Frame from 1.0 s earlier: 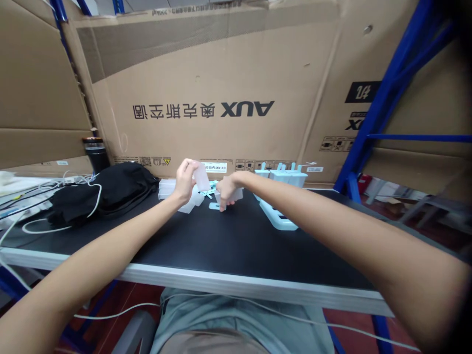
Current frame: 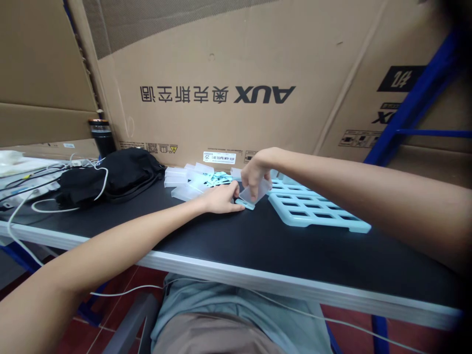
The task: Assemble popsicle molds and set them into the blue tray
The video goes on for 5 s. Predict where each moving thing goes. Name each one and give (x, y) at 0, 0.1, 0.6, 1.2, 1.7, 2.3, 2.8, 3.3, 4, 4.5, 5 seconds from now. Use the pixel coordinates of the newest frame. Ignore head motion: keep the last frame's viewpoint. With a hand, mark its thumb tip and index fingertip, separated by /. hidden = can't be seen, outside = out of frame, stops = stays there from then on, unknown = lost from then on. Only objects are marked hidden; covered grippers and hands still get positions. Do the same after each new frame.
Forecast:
translucent popsicle mold cup: (232, 184) (232, 185) (235, 187) (239, 195) (234, 196) (219, 200) stops
translucent popsicle mold cup: (256, 191) (254, 194) (249, 197) (249, 202) (248, 194) (259, 186) (254, 171) (277, 168) (285, 166) (279, 168) (271, 172)
light blue mold lid: (246, 205) (248, 204) (249, 207) (248, 212) (248, 203) (258, 196) (244, 175) (265, 168) (272, 165) (263, 167) (262, 164)
left hand: (244, 208)/(237, 196) (243, 207)/(237, 195) (244, 211)/(242, 192) (243, 212)/(244, 196) (239, 209)/(238, 194) (222, 186)/(221, 187) (224, 186)/(228, 186) (229, 181)/(233, 180) (243, 166)/(245, 165) (254, 167)/(251, 164) (258, 159)/(249, 150)
right hand: (255, 203)/(251, 196) (254, 204)/(248, 197) (245, 203)/(243, 198) (245, 213)/(240, 206) (244, 204)/(243, 198) (255, 195)/(257, 189) (252, 178)/(252, 174) (271, 173)/(273, 168) (276, 171)/(276, 167) (269, 173)/(267, 171) (267, 171)/(261, 155)

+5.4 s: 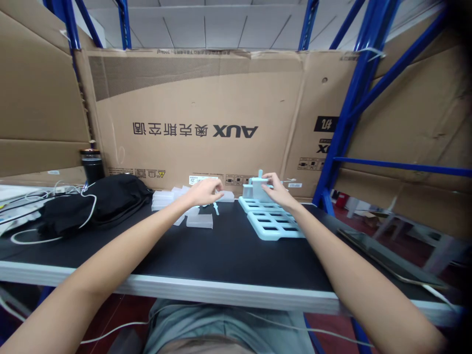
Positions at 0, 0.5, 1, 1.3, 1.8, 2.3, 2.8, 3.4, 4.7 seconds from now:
translucent popsicle mold cup: (200, 221) (200, 221) (218, 225) (218, 225) (220, 226) (221, 228) (214, 215) (210, 204) (186, 175)
translucent popsicle mold cup: (260, 191) (253, 194) stops
light blue mold lid: (260, 180) (254, 185) (251, 185) stops
light blue popsicle stick: (260, 174) (255, 180) (251, 180) stops
left hand: (223, 194)/(222, 192) (214, 219)/(207, 215) (228, 220)/(227, 217) (229, 220)/(227, 219) (231, 221)/(230, 220) (231, 222)/(230, 220) (229, 212)/(223, 202) (221, 193)/(212, 198) (194, 171)/(188, 165)
right hand: (262, 185)/(262, 179) (259, 190)/(258, 185) (256, 189)/(254, 184) (255, 188)/(254, 184) (256, 188)/(256, 184) (259, 193)/(256, 190) (255, 193)/(253, 187) (224, 213)/(224, 214) (207, 201)/(204, 198)

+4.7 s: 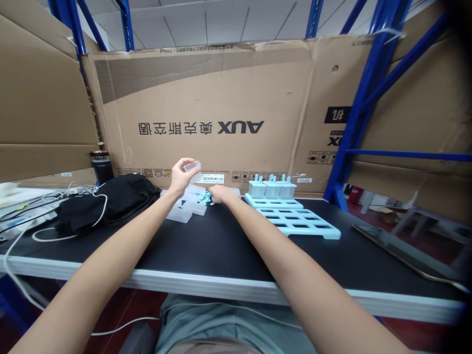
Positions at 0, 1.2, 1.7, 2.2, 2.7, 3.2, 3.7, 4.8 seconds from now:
translucent popsicle mold cup: (193, 172) (222, 190) (217, 195) (220, 195) (223, 195) (226, 195) stops
light blue mold lid: (209, 197) (233, 189) (224, 193) (227, 194) (230, 194) (231, 194) (231, 192) (232, 188)
light blue popsicle stick: hidden hidden hidden hidden (232, 207) (237, 190) (230, 189) (233, 185)
left hand: (200, 168)/(194, 162) (228, 196)/(222, 186) (227, 203)/(222, 187) (227, 200)/(226, 193) (228, 199)/(228, 190) (226, 193)/(226, 190) (226, 192)/(226, 191) (230, 193)/(228, 188)
right hand: (214, 198)/(210, 195) (230, 192)/(233, 193) (226, 189)/(227, 199) (232, 189)/(233, 198) (238, 212)/(236, 212) (238, 196)/(236, 196) (232, 184)/(230, 190) (231, 188)/(230, 181)

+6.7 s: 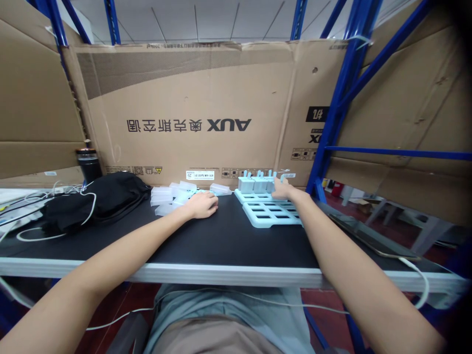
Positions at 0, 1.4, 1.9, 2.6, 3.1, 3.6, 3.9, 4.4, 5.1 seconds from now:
translucent popsicle mold cup: (271, 185) hidden (260, 188) stops
light blue mold lid: (271, 179) hidden (260, 181) stops
light blue popsicle stick: (271, 173) hidden hidden hidden hidden hidden hidden hidden (259, 176)
translucent popsicle mold cup: hidden (215, 183) (211, 172) (216, 189) (214, 196) (220, 198) (222, 197) (221, 196) (220, 199)
translucent popsicle mold cup: (220, 189) (223, 182) (219, 171) (233, 178) (228, 190) (230, 190) (232, 190) (232, 190) (229, 198)
left hand: (217, 207)/(214, 208) (221, 186)/(212, 181) (217, 173)/(210, 174) (221, 185)/(219, 184) (219, 196)/(212, 189) (222, 202)/(219, 198) (224, 201)/(224, 197) (222, 202)/(222, 196) (222, 206)/(225, 201)
right hand: (273, 196)/(274, 177) (245, 187)/(245, 178) (233, 188)/(234, 180) (228, 183)/(237, 177) (227, 193)/(229, 177) (230, 192)/(232, 178) (232, 190)/(234, 177) (233, 191)/(235, 177) (230, 200)/(224, 186)

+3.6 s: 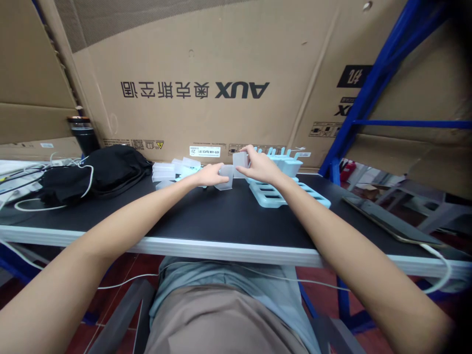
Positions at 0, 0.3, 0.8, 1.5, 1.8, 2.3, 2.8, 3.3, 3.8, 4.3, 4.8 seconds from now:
translucent popsicle mold cup: (226, 176) (229, 174) (227, 173) (227, 177) (228, 178) (227, 179) (226, 179) (234, 159) (234, 153) (234, 152) (236, 162)
translucent popsicle mold cup: (240, 164) (243, 164) (244, 164) (239, 173) (240, 176) (235, 183) (236, 182) stops
light blue mold lid: (223, 188) (223, 188) (223, 188) (228, 189) (228, 189) (224, 190) (222, 189) (226, 168) (224, 157) (221, 153) (233, 148)
light blue popsicle stick: hidden hidden hidden hidden hidden hidden hidden (213, 176) (218, 155) (216, 153) (228, 143)
left hand: (228, 180)/(225, 176) (231, 179)/(231, 175) (228, 179)/(229, 174) (228, 184)/(231, 179) (228, 183)/(225, 184) (228, 184)/(224, 185) (219, 190)/(215, 181) (208, 183)/(212, 178) (219, 164)/(216, 159) (221, 159)/(216, 155) (229, 154)/(224, 144)
right hand: (238, 169)/(240, 154) (240, 167)/(244, 152) (241, 168)/(244, 153) (237, 178)/(232, 163) (238, 173)/(228, 162) (228, 171)/(222, 168) (226, 171)/(224, 170) (241, 150)/(242, 157) (244, 144)/(245, 150) (241, 148)/(244, 146) (233, 164)/(234, 149)

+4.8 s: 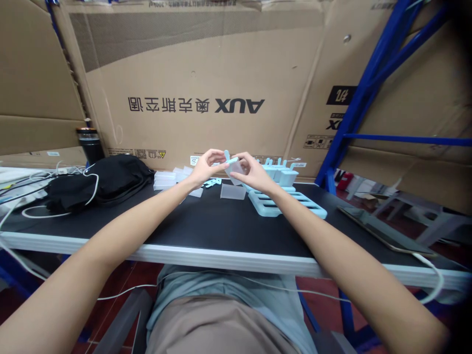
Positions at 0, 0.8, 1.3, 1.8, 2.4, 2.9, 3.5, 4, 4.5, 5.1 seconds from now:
translucent popsicle mold cup: (235, 172) (283, 176) (283, 176) (282, 176) (283, 176) (283, 178) (285, 177) stops
translucent popsicle mold cup: (233, 192) (235, 193) (235, 193) (235, 193) (235, 193) (235, 192) (217, 169) (211, 199) (225, 194) (224, 191)
light blue mold lid: (231, 162) (282, 169) (282, 170) (280, 168) (281, 169) hidden hidden (288, 170) stops
light blue popsicle stick: (227, 154) (280, 162) (279, 162) (276, 160) (279, 162) (279, 161) (285, 163) (292, 165) stops
light blue mold lid: hidden hidden hidden hidden hidden hidden hidden (213, 181) (234, 164) (225, 179)
left hand: (229, 165)/(224, 155) (226, 198)/(235, 188) (226, 198)/(235, 188) (226, 198)/(235, 188) (226, 198)/(235, 188) (226, 198)/(235, 188) (221, 160)/(218, 152) (211, 195)/(202, 193) (225, 199)/(227, 185) (224, 196)/(225, 173)
right hand: (232, 174)/(233, 160) (279, 173)/(278, 169) (284, 173)/(282, 169) (280, 173)/(278, 167) (284, 171)/(279, 168) (281, 175)/(272, 171) (277, 172)/(274, 171) (213, 186)/(214, 181) (233, 165)/(235, 163) (225, 174)/(228, 187)

